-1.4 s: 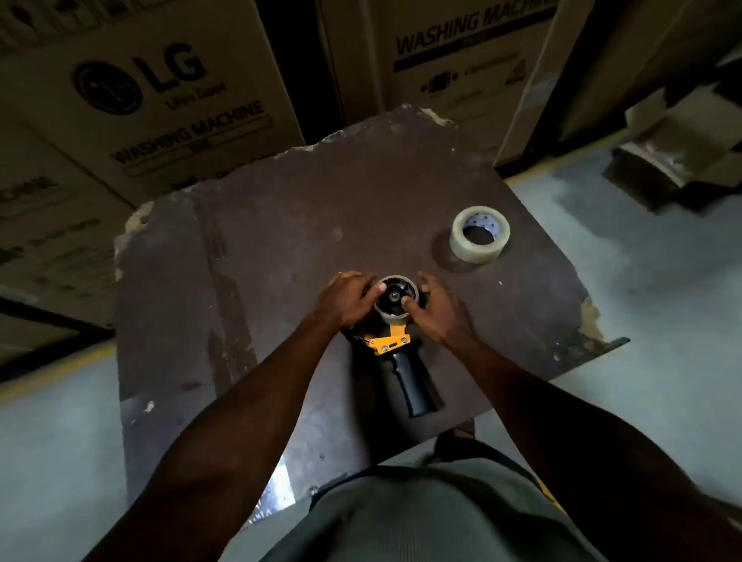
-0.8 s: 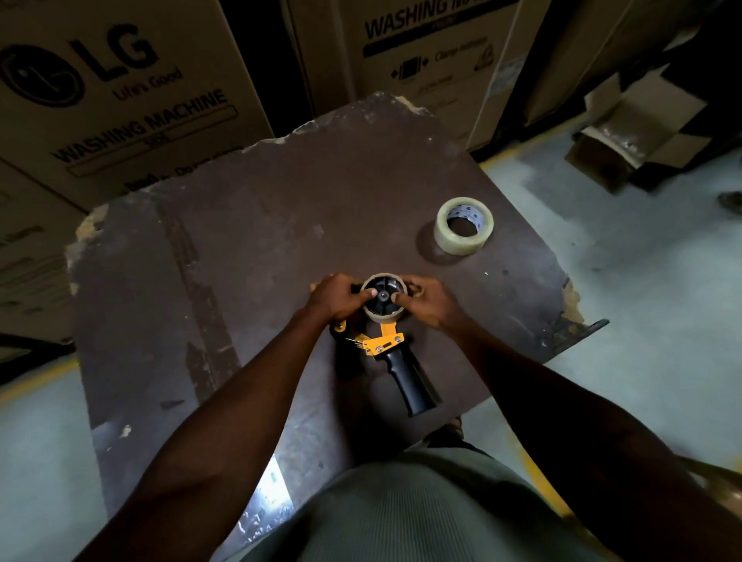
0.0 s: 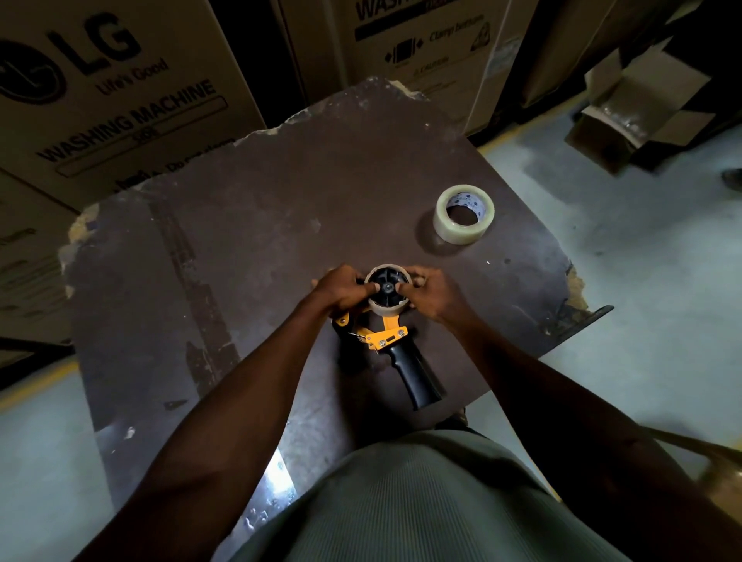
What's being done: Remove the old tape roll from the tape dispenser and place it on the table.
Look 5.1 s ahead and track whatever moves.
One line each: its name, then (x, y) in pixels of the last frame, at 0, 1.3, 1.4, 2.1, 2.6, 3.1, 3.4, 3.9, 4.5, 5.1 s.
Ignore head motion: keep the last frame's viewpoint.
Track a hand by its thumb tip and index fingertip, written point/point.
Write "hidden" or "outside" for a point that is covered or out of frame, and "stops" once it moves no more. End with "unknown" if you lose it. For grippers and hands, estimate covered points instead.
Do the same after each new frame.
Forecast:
empty cardboard tape roll: (387, 289) (385, 286) (384, 286) (384, 284) (385, 283) (384, 282) (385, 273) (402, 276) (538, 298) (539, 292)
left hand: (376, 285)/(370, 296) (377, 312)/(370, 264) (378, 313)/(367, 265) (381, 304)/(371, 261) (381, 304)/(373, 259) (382, 308)/(376, 260) (381, 302)/(370, 255) (391, 299)/(381, 245) (400, 303)/(382, 268) (392, 301)/(375, 266)
right hand: (396, 287)/(392, 275) (395, 318)/(388, 271) (392, 316)/(386, 272) (388, 308)/(383, 263) (389, 308)/(384, 264) (391, 312)/(386, 266) (393, 302)/(392, 258) (397, 304)/(406, 247) (524, 319)/(538, 280) (501, 281)/(548, 239)

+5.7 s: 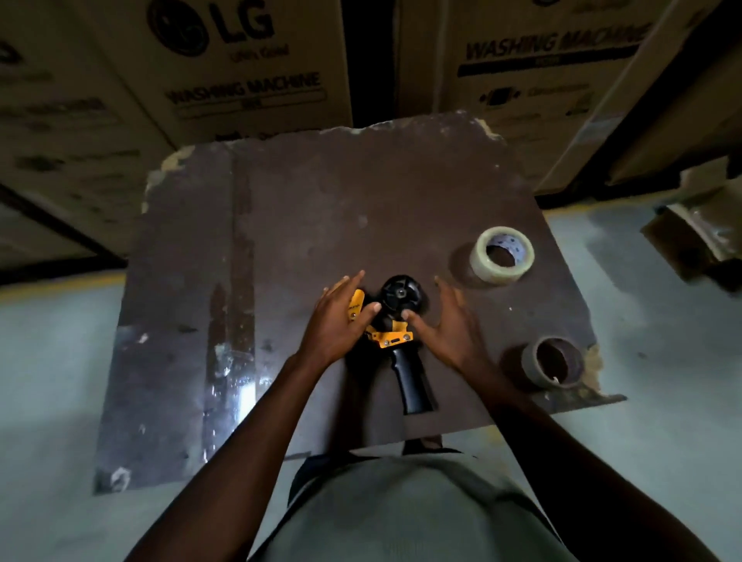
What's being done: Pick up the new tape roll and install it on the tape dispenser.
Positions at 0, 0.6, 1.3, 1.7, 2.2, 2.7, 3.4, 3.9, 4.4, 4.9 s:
orange and black tape dispenser: (394, 336) (393, 337) (379, 283) (356, 182) (340, 121) (341, 104) (363, 92) (371, 232) (371, 322) (377, 333)
left hand: (376, 304)/(361, 273) (362, 336)/(342, 306) (324, 282)/(305, 258) (286, 150)/(307, 165) (257, 79)/(282, 100) (261, 71)/(281, 80) (283, 112)/(301, 123) (258, 206)/(266, 192) (300, 282)/(301, 268) (310, 295)/(310, 279)
right hand: (406, 313)/(435, 282) (384, 359)/(387, 368) (362, 314)/(367, 320) (326, 220)/(328, 227) (307, 165)/(311, 173) (306, 148)/(310, 155) (328, 136)/(324, 140) (346, 269)/(349, 277) (358, 351)/(357, 354) (368, 354)/(381, 374)

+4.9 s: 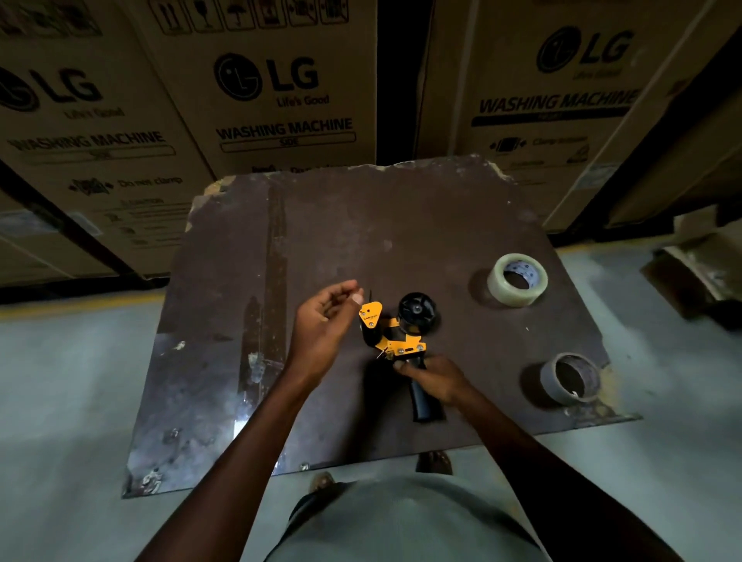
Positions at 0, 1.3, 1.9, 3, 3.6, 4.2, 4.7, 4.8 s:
full clear tape roll: (517, 279) (515, 273) (514, 256) (369, 249) (400, 232) (416, 247) (433, 253) (435, 253)
left hand: (357, 298)/(357, 284) (506, 285)/(503, 263) (509, 255)/(490, 226) (362, 229)/(361, 206) (399, 212)/(392, 184) (409, 209)/(408, 207) (425, 226)/(421, 212) (421, 223)/(419, 219)
right hand: (398, 363)/(409, 383) (513, 300)/(508, 249) (504, 250)/(503, 237) (369, 242)/(369, 220) (403, 229)/(394, 192) (416, 250)/(408, 202) (432, 234)/(422, 206) (433, 237)/(422, 206)

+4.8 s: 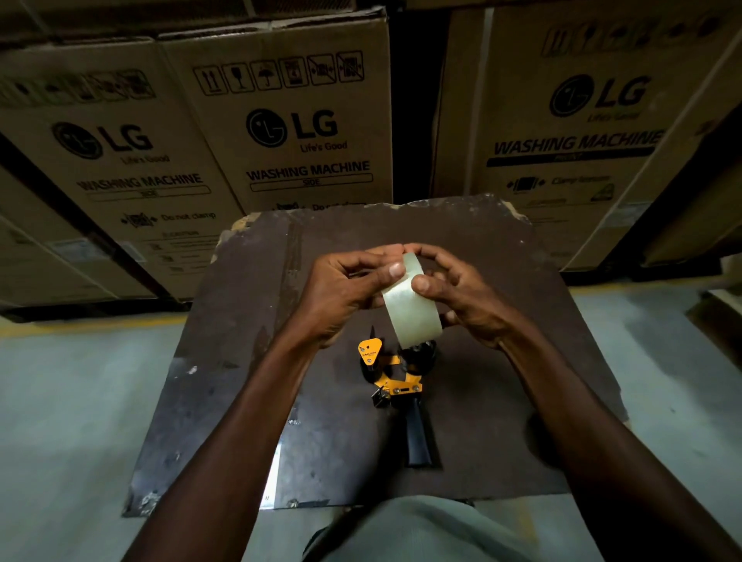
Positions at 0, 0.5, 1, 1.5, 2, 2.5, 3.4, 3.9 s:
full clear tape roll: (410, 300) (412, 303) (413, 306) (407, 314) (404, 322) (412, 327) (416, 342) (413, 342)
left hand: (397, 271)/(400, 266) (394, 263)/(396, 268) (388, 269)/(396, 271) (375, 291)/(381, 287) (378, 318)/(379, 312) (382, 323)/(385, 314) (387, 340)/(389, 332) (384, 340)/(390, 332)
right hand: (409, 285)/(403, 254) (416, 306)/(404, 252) (413, 322)/(407, 262) (403, 343)/(399, 266) (401, 353)/(408, 285) (431, 320)/(427, 316) (432, 334)/(430, 330) (429, 336)/(429, 331)

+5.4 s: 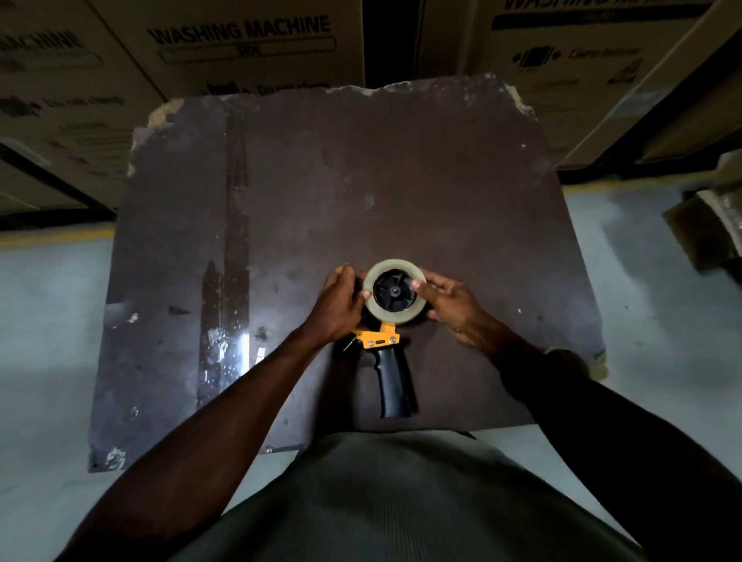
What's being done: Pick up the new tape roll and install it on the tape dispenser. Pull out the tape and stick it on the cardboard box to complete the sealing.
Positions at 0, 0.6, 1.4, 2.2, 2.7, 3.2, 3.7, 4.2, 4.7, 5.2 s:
full clear tape roll: (395, 291) (395, 292) (391, 297) (392, 296) (394, 297) (392, 296) (392, 296) (391, 294) (387, 302) (385, 302)
left hand: (365, 292)/(362, 283) (366, 288)/(363, 279) (376, 323)/(362, 312) (362, 320)/(358, 324) (364, 325)/(360, 326) (357, 331)/(352, 336) (329, 341)/(327, 344) (310, 338)/(306, 339) (313, 318)/(312, 316) (330, 318)/(326, 312)
right hand: (415, 287)/(410, 272) (411, 280)/(409, 272) (393, 298)/(410, 247) (397, 327)/(387, 259) (405, 338)/(419, 337) (375, 367)/(378, 369) (382, 367)/(387, 369) (389, 367)/(393, 368) (387, 369)/(390, 375) (386, 372)/(390, 378)

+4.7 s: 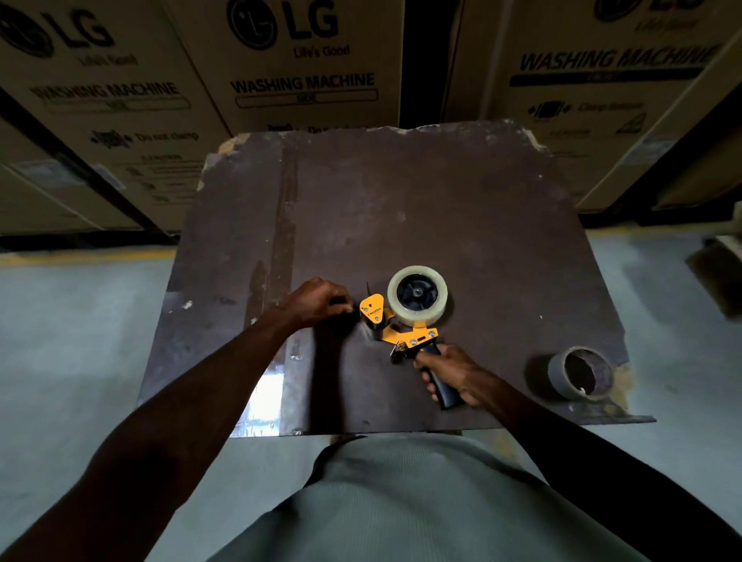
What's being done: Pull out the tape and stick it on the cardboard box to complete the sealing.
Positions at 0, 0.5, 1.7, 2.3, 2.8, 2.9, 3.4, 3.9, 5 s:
orange and black tape dispenser: (415, 338) (414, 337) (414, 336) (407, 335) (403, 337) (402, 337) (405, 339) (418, 337) (413, 407)
full clear tape roll: (417, 295) (415, 295) (422, 295) (421, 292) (421, 292) (421, 292) (421, 292) (423, 296) (419, 366)
left hand: (349, 309)/(348, 307) (364, 309)/(361, 303) (370, 304)/(367, 303) (370, 305)/(366, 304) (370, 305)/(368, 306) (369, 304)/(367, 305) (370, 304)/(367, 304) (358, 296)/(358, 304) (370, 359)/(383, 332)
right hand: (415, 358)/(418, 364) (415, 360)/(418, 366) (440, 307)/(452, 309) (394, 339)/(392, 329) (384, 348)/(390, 347) (383, 344)/(390, 346) (406, 314)/(416, 314) (418, 368)/(419, 372) (409, 433)/(431, 427)

